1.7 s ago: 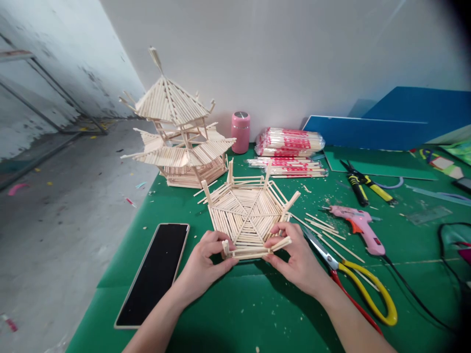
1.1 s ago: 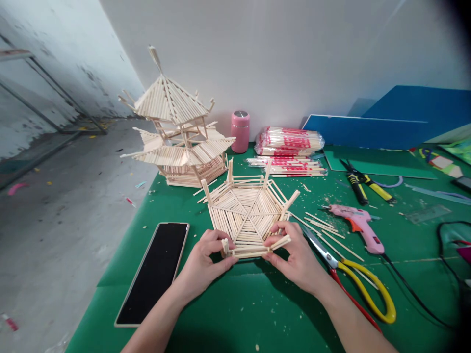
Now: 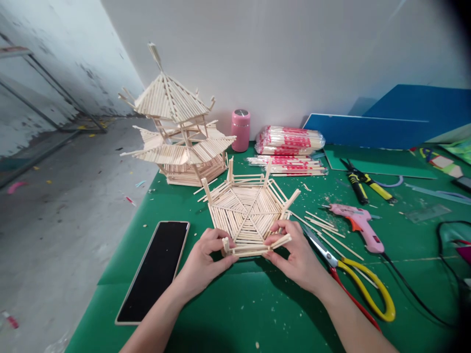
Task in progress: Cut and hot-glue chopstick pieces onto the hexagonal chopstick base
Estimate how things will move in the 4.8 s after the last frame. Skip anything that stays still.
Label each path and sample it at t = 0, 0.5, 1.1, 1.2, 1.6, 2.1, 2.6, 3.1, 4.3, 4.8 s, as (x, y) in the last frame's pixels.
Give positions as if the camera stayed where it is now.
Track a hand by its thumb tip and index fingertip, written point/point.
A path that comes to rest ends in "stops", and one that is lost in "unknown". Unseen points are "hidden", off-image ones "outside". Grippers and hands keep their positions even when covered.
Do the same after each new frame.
hexagonal chopstick base: (248, 214) (248, 214) (248, 216) (248, 216) (248, 216) (247, 215) (247, 215) (248, 215) (253, 238) (249, 228)
left hand: (236, 256)/(237, 254) (236, 256)/(238, 252) (237, 258)/(238, 249) (237, 260)/(237, 246) (237, 256)/(238, 251) (237, 256)/(239, 252) (237, 256)/(238, 251) (237, 256)/(238, 253) (210, 294)/(213, 297) (240, 274)/(231, 244)
right hand: (269, 252)/(266, 245) (269, 252)/(265, 246) (269, 255)/(265, 244) (268, 256)/(264, 243) (267, 254)/(266, 247) (268, 253)/(266, 247) (268, 252)/(265, 247) (268, 253)/(265, 247) (307, 265)/(307, 240) (266, 261)/(268, 238)

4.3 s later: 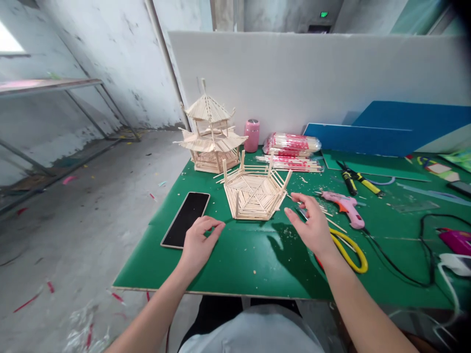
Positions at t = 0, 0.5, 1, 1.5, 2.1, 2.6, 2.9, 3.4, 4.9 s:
left hand: (223, 224)/(225, 230) (244, 223)/(239, 205) (241, 218)/(241, 206) (240, 214)/(242, 208) stops
right hand: (289, 210)/(291, 195) (263, 218)/(266, 203) (263, 216)/(264, 206) stops

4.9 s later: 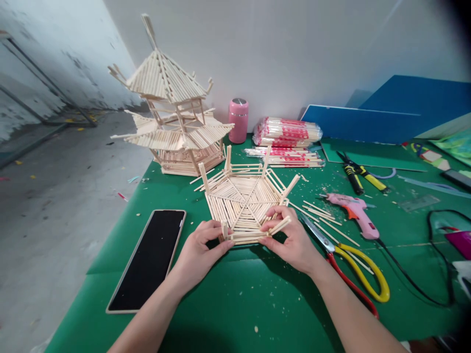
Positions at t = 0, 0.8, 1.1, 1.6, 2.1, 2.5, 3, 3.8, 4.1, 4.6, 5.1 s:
hexagonal chopstick base: (245, 202) (245, 204) (246, 205) (246, 204) (246, 204) (246, 204) (247, 206) (248, 215) (249, 209) (250, 202) (251, 202)
right hand: (263, 240)/(263, 232) (263, 242)/(263, 229) (263, 240)/(263, 232) (263, 240)/(264, 233) (263, 240)/(263, 233) (264, 241)/(264, 233) (270, 242)/(270, 222) (306, 249)/(299, 235) (289, 201)/(283, 198) (250, 213)/(248, 223) (240, 231)/(243, 235)

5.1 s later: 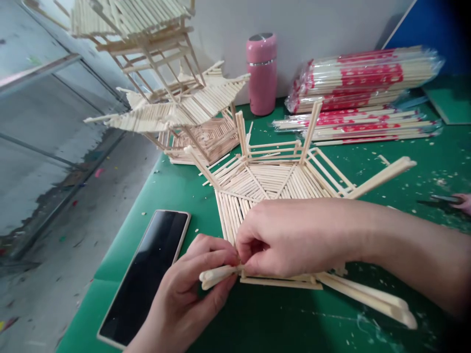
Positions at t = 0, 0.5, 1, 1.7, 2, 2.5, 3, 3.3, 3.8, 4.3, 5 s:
left hand: (232, 273)/(247, 265) (234, 275)/(245, 274) (232, 274)/(246, 281) (234, 284)/(245, 279) (234, 282)/(247, 282) (234, 281)/(247, 280) (234, 283)/(243, 275) (235, 281)/(245, 284) (236, 279)/(240, 269) (165, 339)/(174, 330) (242, 329)/(232, 281)
right hand: (256, 269)/(261, 277) (256, 273)/(262, 279) (255, 274)/(260, 282) (251, 277)/(256, 285) (252, 276)/(258, 286) (255, 277)/(262, 285) (250, 277)/(261, 284) (251, 278)/(262, 283) (250, 265)/(249, 279) unknown

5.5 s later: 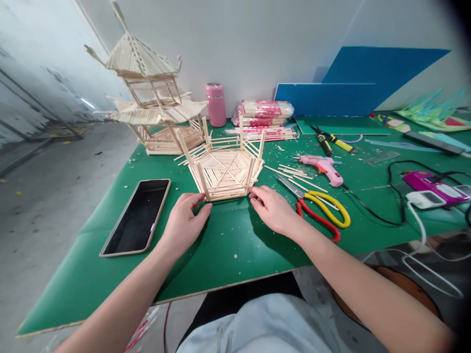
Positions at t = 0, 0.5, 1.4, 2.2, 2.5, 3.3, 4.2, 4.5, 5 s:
hexagonal chopstick base: (224, 171) (224, 171) (224, 171) (224, 171) (224, 171) (223, 166) (219, 151) stops
short chopstick piece: hidden hidden (286, 167) (270, 184) (291, 169) (262, 175) (283, 113) (271, 102) (265, 116)
left hand: (211, 203)/(209, 198) (203, 209)/(202, 210) (237, 223)/(245, 226) (245, 222)/(252, 241) (218, 217)/(219, 218) (202, 183)/(203, 187) (204, 153)/(197, 149) (204, 153)/(196, 148) (205, 158)/(197, 151)
right hand: (253, 200)/(247, 200) (302, 176)/(298, 174) (288, 168)/(289, 165) (267, 188)/(262, 188) (287, 171)/(280, 177) (257, 178)/(252, 186) (272, 119)/(264, 125) (266, 106)/(265, 108) (262, 122)/(257, 124)

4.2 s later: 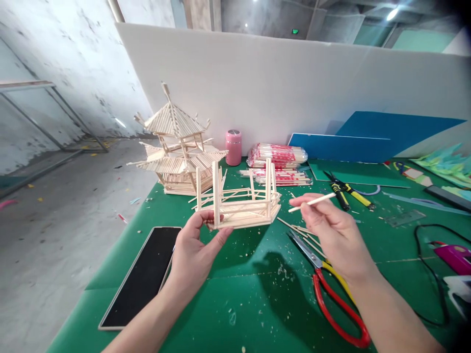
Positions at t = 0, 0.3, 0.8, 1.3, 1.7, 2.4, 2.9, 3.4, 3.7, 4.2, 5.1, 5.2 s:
hexagonal chopstick base: (238, 208) (237, 208) (237, 211) (242, 215) (249, 227) (245, 217) stops
short chopstick piece: (312, 202) (301, 192) (294, 204) (299, 207) (315, 223) (279, 197) (278, 196) (279, 192) (278, 192) stops
left hand: (228, 227)/(221, 218) (229, 227)/(220, 218) (228, 232)/(221, 222) (234, 243)/(228, 231) (244, 261)/(237, 252) (238, 236)/(228, 225) stops
right hand: (301, 207)/(291, 207) (296, 197)/(293, 194) (291, 210)/(285, 209) (300, 209)/(293, 209) (315, 229)/(305, 224) (278, 197)/(268, 176) (277, 194)/(267, 175) (279, 195)/(272, 177) (278, 195)/(272, 178) (278, 197)/(273, 181) stops

